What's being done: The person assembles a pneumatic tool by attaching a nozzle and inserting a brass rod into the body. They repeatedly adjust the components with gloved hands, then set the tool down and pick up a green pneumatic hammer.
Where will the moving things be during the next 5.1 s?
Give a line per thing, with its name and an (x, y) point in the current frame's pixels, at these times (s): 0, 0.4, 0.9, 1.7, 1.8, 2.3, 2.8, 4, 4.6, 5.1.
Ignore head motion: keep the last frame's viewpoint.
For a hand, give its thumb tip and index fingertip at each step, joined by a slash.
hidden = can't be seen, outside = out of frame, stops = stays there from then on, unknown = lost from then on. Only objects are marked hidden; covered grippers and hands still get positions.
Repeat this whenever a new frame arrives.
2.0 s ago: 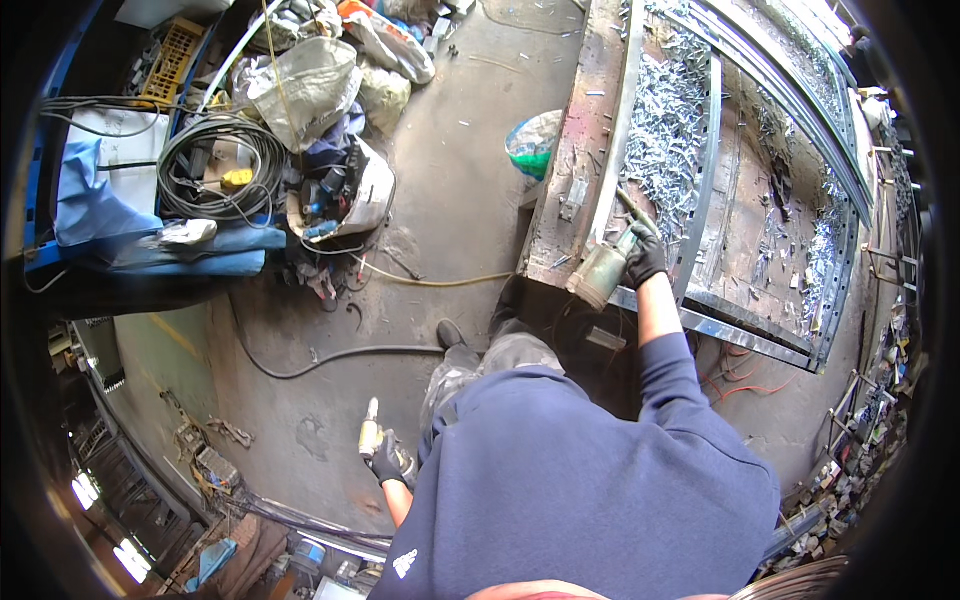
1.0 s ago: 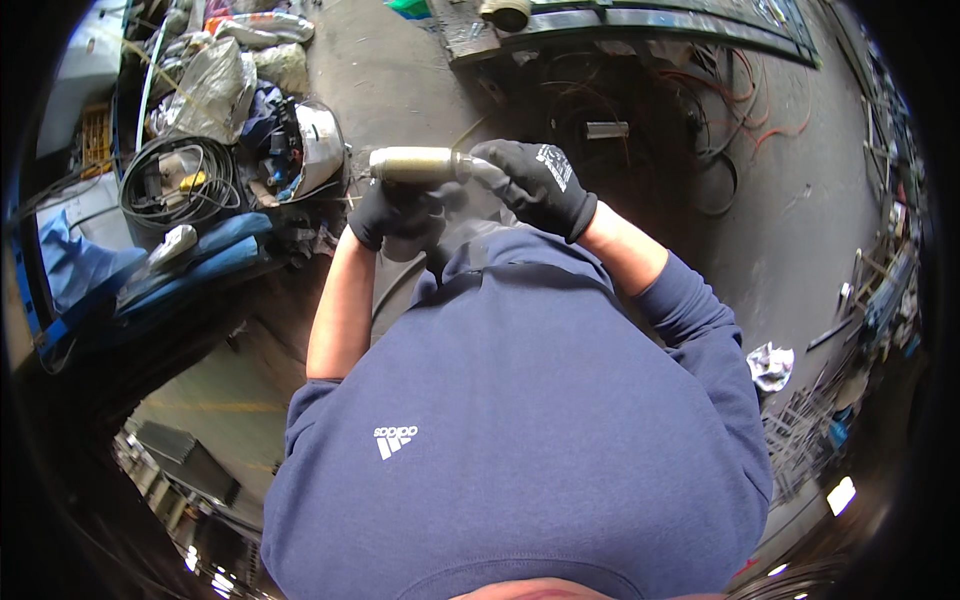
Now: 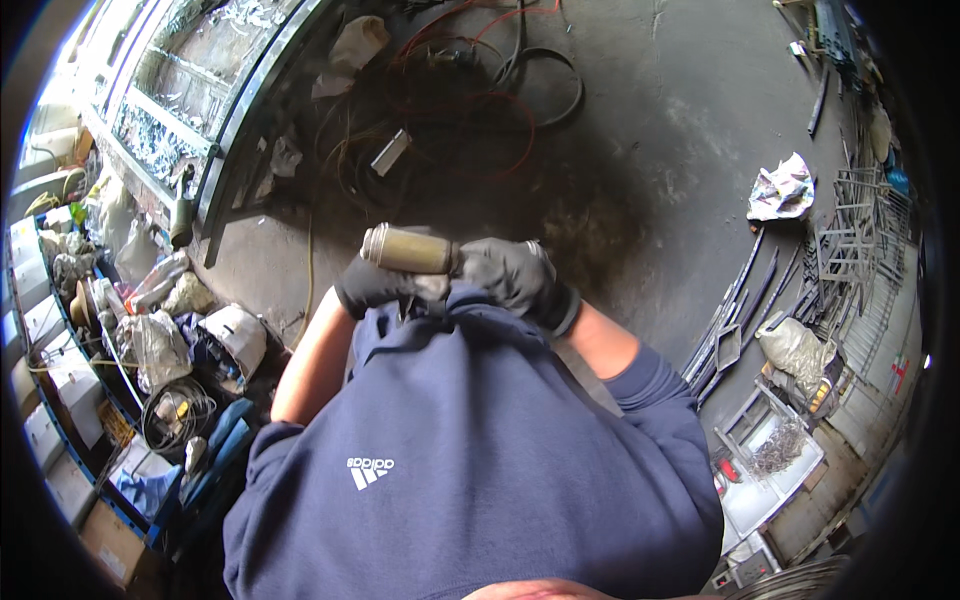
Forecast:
gold and silver pneumatic rivet gun: (415, 252) (495, 144) (559, 157) (644, 179) (655, 160) (687, 63) (690, 77) (695, 175) (708, 168) (712, 171)
left hand: (448, 293)/(447, 262) (531, 180)/(523, 157) (613, 171)/(584, 145) (667, 188)/(648, 183) (675, 164)/(655, 160) (708, 78)/(677, 70) (702, 89)/(683, 73) (713, 165)/(668, 149) (737, 158)/(693, 138) (735, 158)/(697, 142)
right hand: (467, 282)/(455, 254) (552, 155)/(549, 141) (618, 123)/(592, 131) (689, 168)/(676, 140) (698, 146)/(681, 131) (722, 52)/(705, 37) (722, 54)/(696, 40) (724, 128)/(704, 123) (724, 116)/(715, 125) (732, 131)/(707, 117)

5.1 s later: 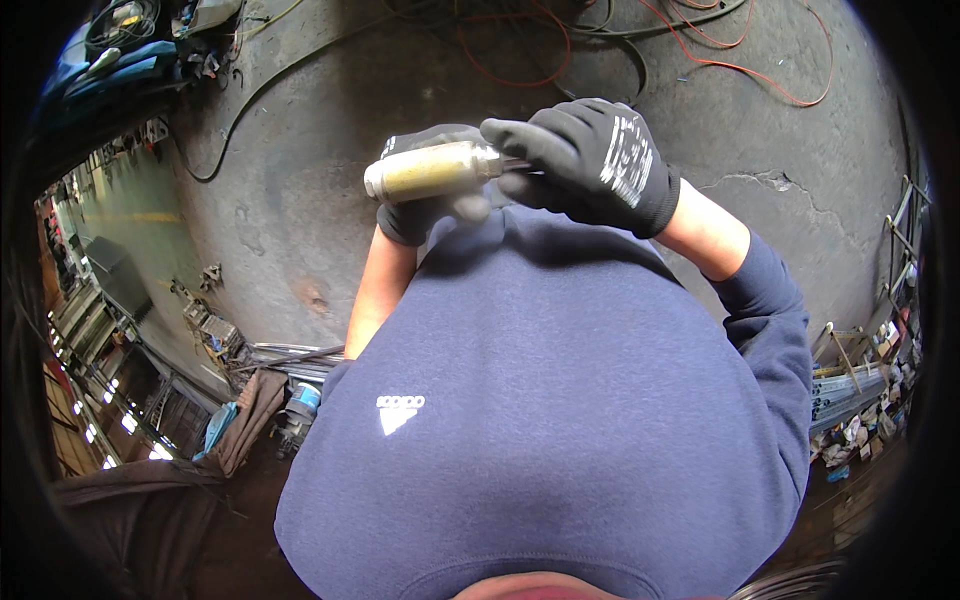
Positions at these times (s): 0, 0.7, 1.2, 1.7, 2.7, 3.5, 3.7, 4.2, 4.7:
gold and silver pneumatic rivet gun: (430, 171) (444, 175) (425, 173) (413, 137) (395, 180) (338, 198) (347, 175) (286, 124) (331, 77)
left hand: (494, 206)/(486, 149) (507, 209)/(500, 165) (482, 190)/(476, 163) (382, 186)/(456, 129) (425, 196)/(437, 172) (386, 201)/(386, 170) (386, 177)/(389, 151) (247, 116)/(260, 100) (316, 64)/(322, 63)
right hand: (509, 172)/(498, 127) (506, 172)/(521, 158) (532, 171)/(507, 131) (493, 164)/(488, 116) (464, 172)/(441, 145) (384, 185)/(364, 157) (392, 160)/(378, 133) (464, 16)/(463, 14) (441, 15)/(455, 3)

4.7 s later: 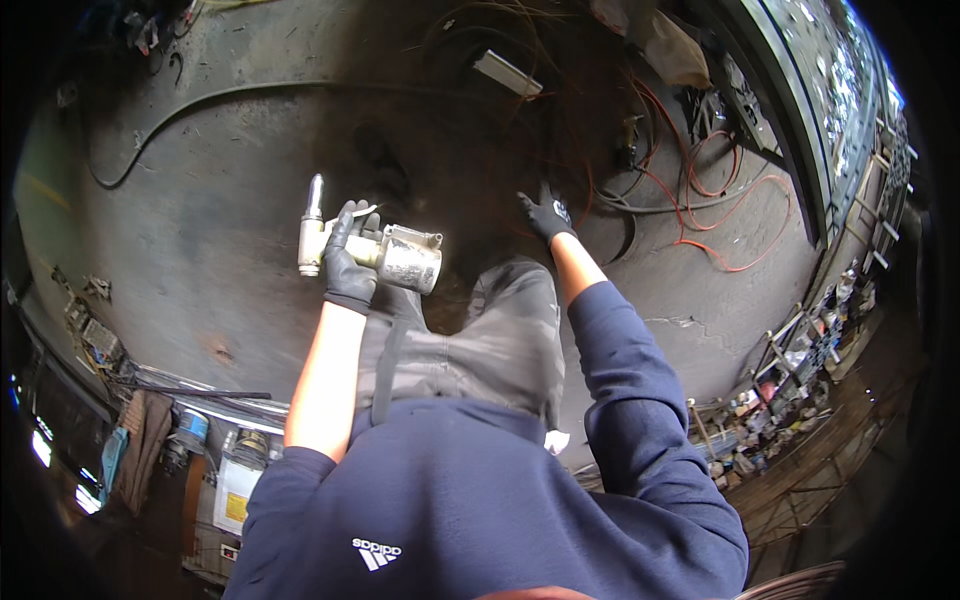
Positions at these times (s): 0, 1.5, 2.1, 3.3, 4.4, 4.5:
gold and silver pneumatic rivet gun: (367, 250) (114, 153) hidden hidden outside outside
yellow air hose with metal coupler: (473, 12) (817, 100) (620, 399) outside outside outside
left hand: (345, 214)/(350, 205) (77, 108)/(107, 65) unknown

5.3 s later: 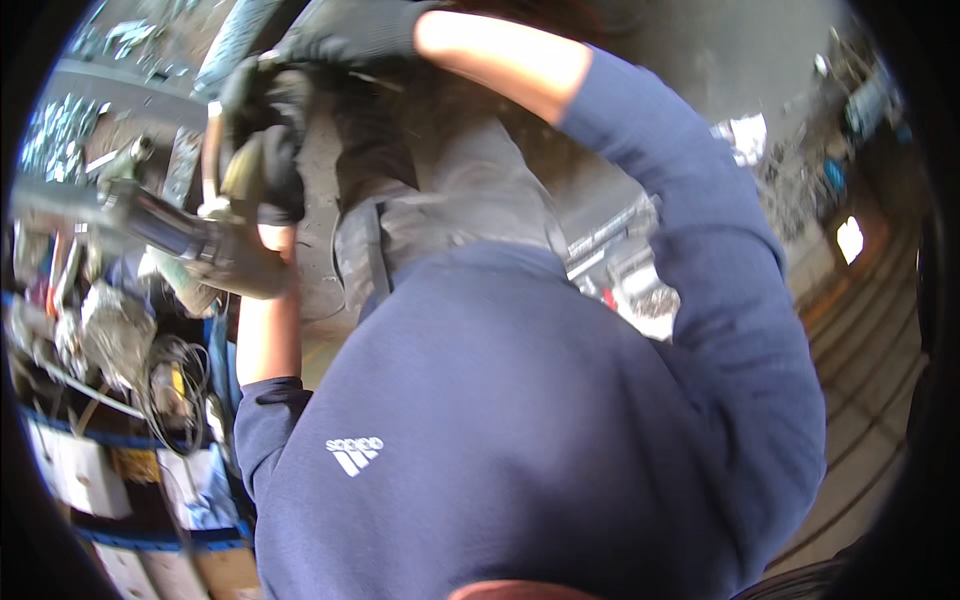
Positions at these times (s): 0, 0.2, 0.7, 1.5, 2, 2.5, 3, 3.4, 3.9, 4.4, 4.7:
gold and silver pneumatic rivet gun: (233, 217) (230, 172) (193, 139) (196, 149) (199, 135) (205, 121) (208, 111) (277, 167) (334, 135) (449, 36) (561, 43)
yellow air hose with metal coupler: (372, 79) (321, 55) outside (369, 38) (456, 5) (340, 47) (475, 25) (433, 9) outside (265, 211) (259, 224)
left hand: (274, 111)/(257, 71) (269, 104)/(255, 60) (259, 109)/(255, 93) (261, 110)/(257, 70) (247, 102)/(253, 79) (280, 79)/(274, 30) (273, 93)/(268, 62) (304, 116)/(292, 106) (333, 105)/(319, 97) (314, 231)/(286, 206) (293, 251)/(280, 239)
right hand: (310, 63)/(294, 66) (321, 67)/(319, 49) (348, 44)/(363, 20) (349, 47)/(356, 35) (321, 62)/(347, 50) (309, 29)/(332, 60) (330, 64)/(333, 29) (325, 106)/(262, 67) (337, 185)/(270, 122) outside/(390, 6) outside/(534, 0)

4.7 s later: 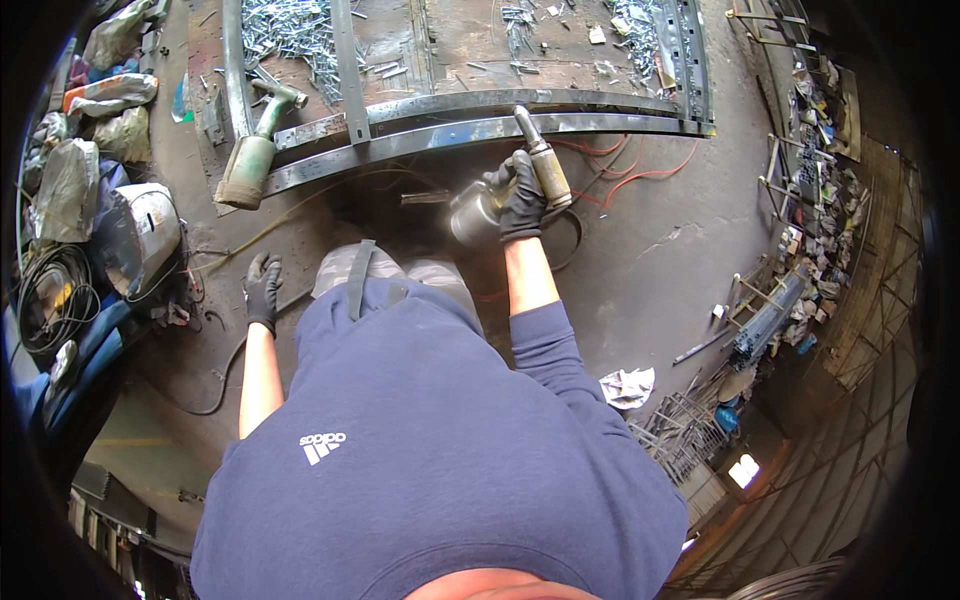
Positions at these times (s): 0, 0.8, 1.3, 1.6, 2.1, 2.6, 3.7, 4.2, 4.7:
gold and silver pneumatic rivet gun: (513, 189) (518, 204) (519, 212) (520, 218) (527, 228) (534, 241) (524, 259) (515, 262) (511, 265)
yellow air hose with metal coupler: (322, 193) (315, 205) (269, 232) (313, 207) (293, 233) hidden (501, 221) stops
left hand: (275, 261)/(266, 252) (287, 270)/(279, 256) (282, 266)/(272, 252) (284, 260)/(277, 245) (484, 222)/(490, 162) (509, 227)/(502, 229) (479, 245)/(484, 232) (469, 246)/(471, 240) (468, 250)/(472, 243)
right hand: (518, 153)/(510, 168) (508, 172)/(503, 172) (527, 172)/(519, 179) (542, 189)/(525, 196) (530, 223)/(510, 215) (497, 242)/(487, 220) (475, 266)/(471, 248) (471, 266)/(467, 256) (470, 275)/(468, 261)

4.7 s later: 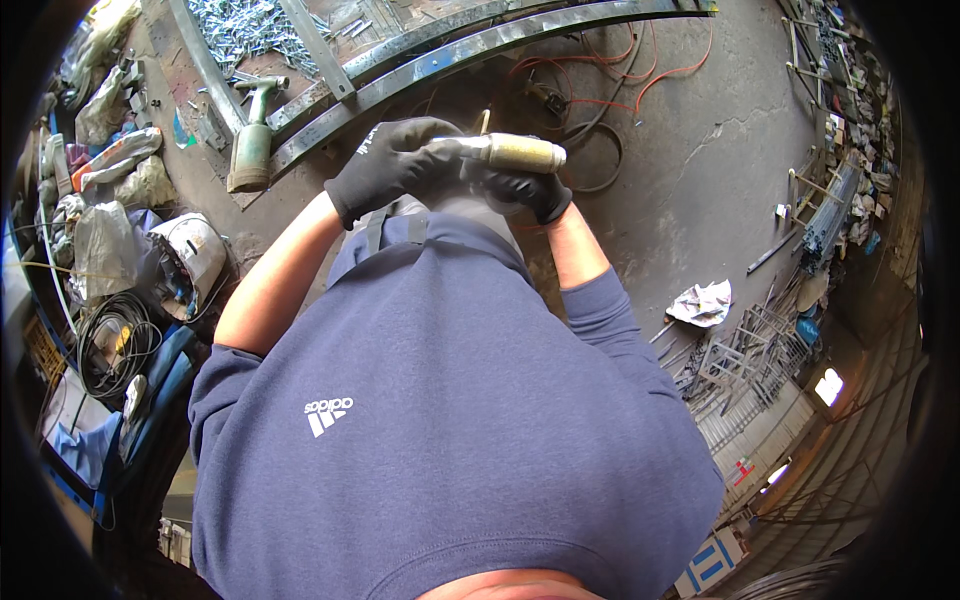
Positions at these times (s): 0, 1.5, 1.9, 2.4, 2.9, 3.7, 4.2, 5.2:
gold and silver pneumatic rivet gun: (511, 154) (509, 150) (518, 149) (529, 156) (512, 188) (486, 245) (517, 254) (520, 225)
yellow air hose with metal coupler: (486, 120) (472, 118) (471, 115) (486, 116) (506, 102) (521, 111) (497, 121) (497, 118)
left hand: (454, 146)/(461, 142) (449, 155)/(462, 127) (453, 159)/(472, 123) (469, 163)/(481, 132) (463, 205)/(468, 166) (438, 266)/(437, 217) (425, 289)/(455, 237) (452, 247)/(470, 211)
right hand: (474, 178)/(469, 164) (465, 183)/(456, 155) (482, 177)/(463, 158) (480, 184)/(474, 154) (471, 206)/(467, 179) (461, 238)/(453, 220) (473, 253)/(464, 227) (483, 232)/(466, 210)

